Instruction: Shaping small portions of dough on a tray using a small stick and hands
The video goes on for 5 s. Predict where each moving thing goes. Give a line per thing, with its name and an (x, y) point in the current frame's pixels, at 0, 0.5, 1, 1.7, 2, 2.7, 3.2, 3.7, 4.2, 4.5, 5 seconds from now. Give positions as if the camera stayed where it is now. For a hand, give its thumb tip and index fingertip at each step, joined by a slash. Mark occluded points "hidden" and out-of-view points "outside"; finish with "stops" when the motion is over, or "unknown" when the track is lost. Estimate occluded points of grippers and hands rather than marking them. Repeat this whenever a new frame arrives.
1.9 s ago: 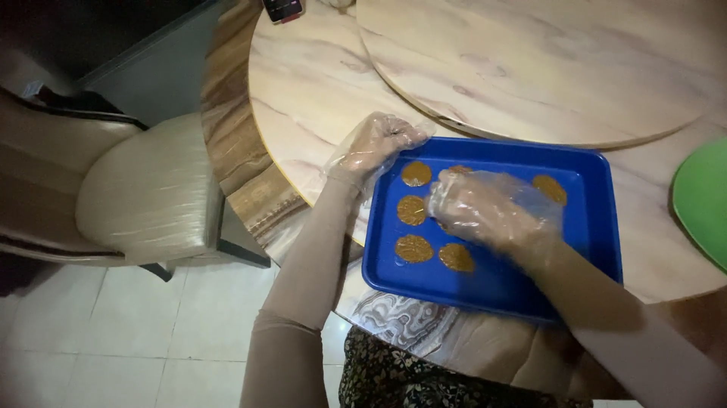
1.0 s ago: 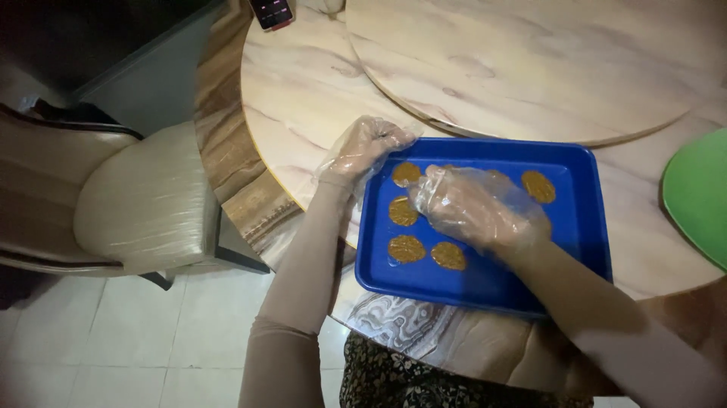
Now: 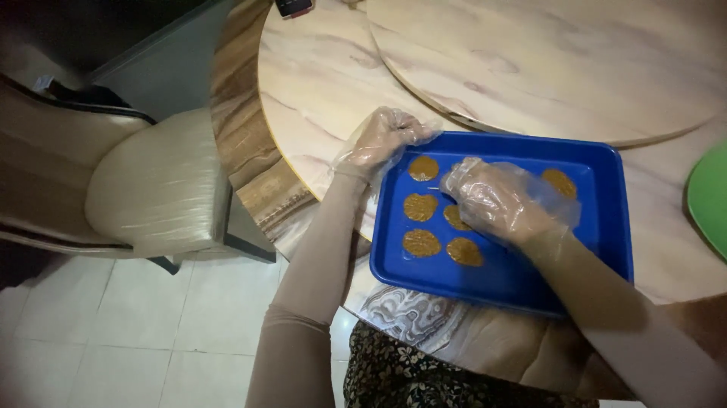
small thin wooden stick: (435, 189) (435, 199) (433, 219) (436, 208) (434, 213) (436, 199) (441, 183) (448, 162) (443, 187) (456, 175) (444, 203)
blue tray with dough rounds: (501, 221) (503, 220) (504, 219) (501, 219) (502, 220) (497, 220) (489, 213) (498, 218) (507, 224) (510, 222) (514, 227)
left hand: (435, 138)/(427, 145) (440, 139)/(431, 146) (435, 137)/(426, 146) (442, 137)/(432, 145) (447, 137)/(436, 147) (427, 134)/(436, 134) (422, 125)/(425, 131) (432, 134)/(434, 135) (451, 138)/(445, 144) (440, 140)/(439, 141) (447, 138)/(441, 144)
right hand: (451, 197)/(451, 192) (457, 195)/(453, 189) (459, 216)/(462, 214) (466, 212)/(466, 204) (464, 213)/(462, 216) (462, 206)/(459, 198) (485, 121)/(497, 113) (473, 168)/(475, 170) (467, 186)/(461, 177) (478, 188)/(474, 175) (476, 208)/(471, 199)

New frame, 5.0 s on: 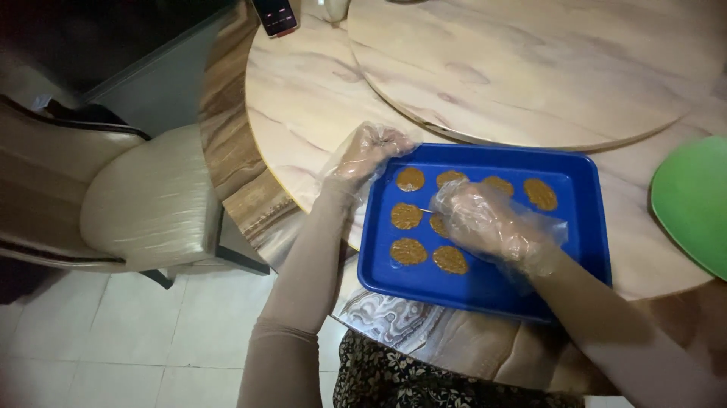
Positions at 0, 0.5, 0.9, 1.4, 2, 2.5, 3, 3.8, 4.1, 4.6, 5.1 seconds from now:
small thin wooden stick: (425, 211) (418, 201) (414, 205) (410, 206) (414, 209) (416, 224) (402, 213) (421, 211) (426, 208) (420, 205) (414, 212)
right hand: (455, 215)/(450, 206) (433, 211)/(440, 204) (435, 216)/(441, 211) (434, 213)/(432, 204) (435, 218)/(441, 215) (439, 220)/(443, 221) (434, 212)/(438, 217) (450, 220)/(449, 212) (458, 204)/(459, 202) (453, 212)/(451, 204) (446, 220)/(441, 209)

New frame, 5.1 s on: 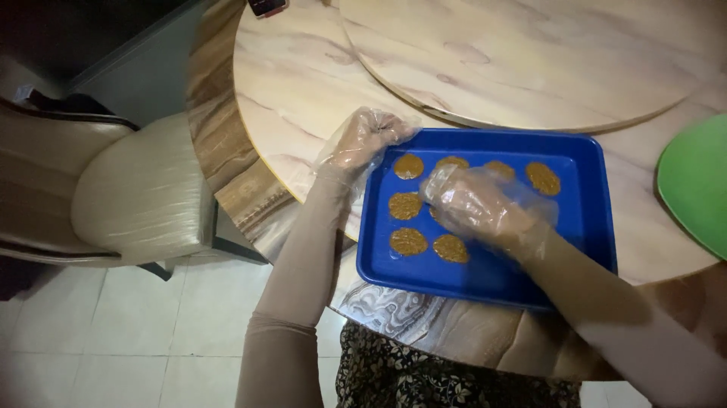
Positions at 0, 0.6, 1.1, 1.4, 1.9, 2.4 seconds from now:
small thin wooden stick: (412, 199) (406, 196) (411, 201) (414, 205) (421, 184) (428, 163)
right hand: (445, 206)/(440, 195) (442, 203)/(438, 196) (438, 199)/(437, 200) (431, 206)/(441, 206) (435, 157)/(443, 159) (446, 169)/(442, 166)

